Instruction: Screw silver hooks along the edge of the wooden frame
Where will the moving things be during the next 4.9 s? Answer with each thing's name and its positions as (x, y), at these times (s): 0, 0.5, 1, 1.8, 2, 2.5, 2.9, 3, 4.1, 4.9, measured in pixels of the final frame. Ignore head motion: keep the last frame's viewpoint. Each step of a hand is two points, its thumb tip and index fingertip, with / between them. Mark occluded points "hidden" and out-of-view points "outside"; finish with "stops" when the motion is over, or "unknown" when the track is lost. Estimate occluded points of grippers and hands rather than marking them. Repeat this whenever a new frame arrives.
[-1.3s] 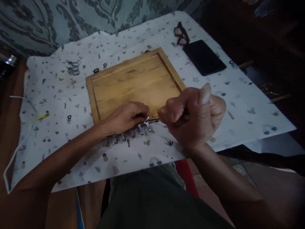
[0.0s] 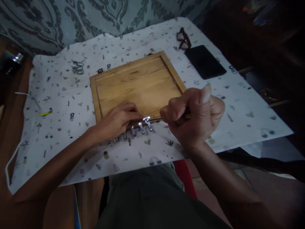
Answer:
yellow and black screwdriver: (186, 116) (184, 116) (181, 117) (178, 111) (176, 110) (167, 109) (159, 102) (158, 100) (143, 108) (140, 114)
left hand: (136, 116)/(145, 120) (138, 121)/(143, 121) (139, 122)/(139, 123) (137, 120)/(138, 123) (137, 120)/(138, 123) (137, 121)/(136, 125) (137, 122)/(137, 125) (137, 122)/(136, 125) stops
right hand: (201, 86)/(177, 121) (198, 87)/(176, 121) (194, 88)/(172, 120) unknown

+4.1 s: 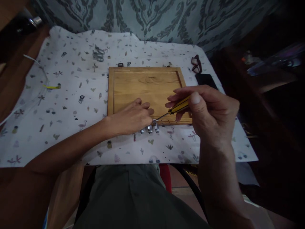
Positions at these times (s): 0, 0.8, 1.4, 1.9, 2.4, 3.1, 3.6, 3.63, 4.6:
yellow and black screwdriver: (177, 107) (174, 111) (175, 110) (174, 108) (173, 108) (172, 113) (173, 111) (172, 111) (172, 117)
right hand: (188, 93)/(177, 92) (180, 104)/(177, 96) (175, 101)/(177, 100) (174, 106)/(177, 95) (175, 106)/(177, 91) (170, 112)/(173, 107) (165, 113)/(173, 103) (165, 113)/(171, 102) (171, 122)/(169, 105)

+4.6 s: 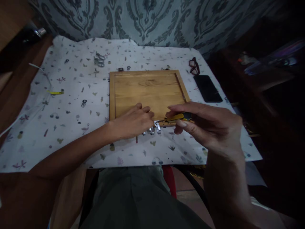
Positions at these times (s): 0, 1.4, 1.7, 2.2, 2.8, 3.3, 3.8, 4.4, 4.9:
yellow and black screwdriver: (173, 118) (176, 112) (180, 113) (180, 113) (178, 108) (179, 111) stops
right hand: (172, 123)/(170, 107) (175, 117)/(184, 95) (173, 115)/(182, 106) (179, 112)/(181, 103) (179, 109)/(180, 98) (187, 110)/(184, 99) (182, 113)/(181, 96) (178, 117)/(179, 108) (171, 116)/(175, 101)

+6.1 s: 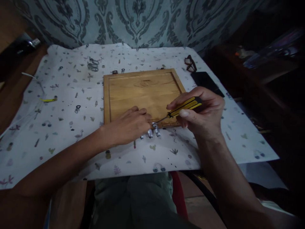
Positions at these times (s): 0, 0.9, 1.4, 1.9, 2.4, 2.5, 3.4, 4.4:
yellow and black screwdriver: (180, 109) (196, 96) (181, 93) (144, 89) (97, 76) (94, 78) (91, 79) (125, 84)
right hand: (176, 111)/(179, 104) (203, 88)/(201, 83) (190, 75)/(186, 77) (127, 70)/(132, 82) (95, 83)/(96, 77) (95, 85)/(94, 79) (92, 85)/(92, 78) (122, 92)/(122, 87)

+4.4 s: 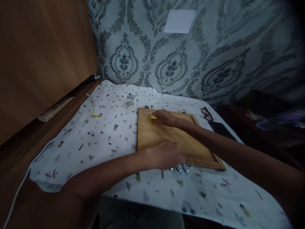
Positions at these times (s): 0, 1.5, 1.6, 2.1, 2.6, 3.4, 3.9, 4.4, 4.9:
yellow and black screwdriver: (154, 117) (161, 120) (162, 120) (165, 123) (172, 130) (201, 158) (200, 160) (197, 158) (200, 156)
right hand: (151, 122)/(150, 118) (156, 123)/(156, 119) (156, 124)/(157, 120) (159, 126)/(161, 124) (172, 132)/(170, 133) (188, 158)/(190, 158) (188, 160)/(187, 161) (184, 159)/(187, 163) (185, 157)/(189, 162)

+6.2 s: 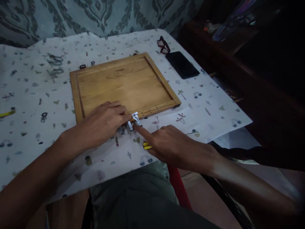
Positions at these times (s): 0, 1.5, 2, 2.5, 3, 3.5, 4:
yellow and black screwdriver: (148, 146) (160, 114) (143, 108) (141, 108) (140, 107) (149, 114) (151, 121)
right hand: (151, 144)/(134, 128) (140, 120)/(146, 122) (128, 120)/(139, 119) (126, 122)/(139, 119) (126, 122)/(139, 118) (130, 119)/(144, 124) (137, 124)/(141, 128)

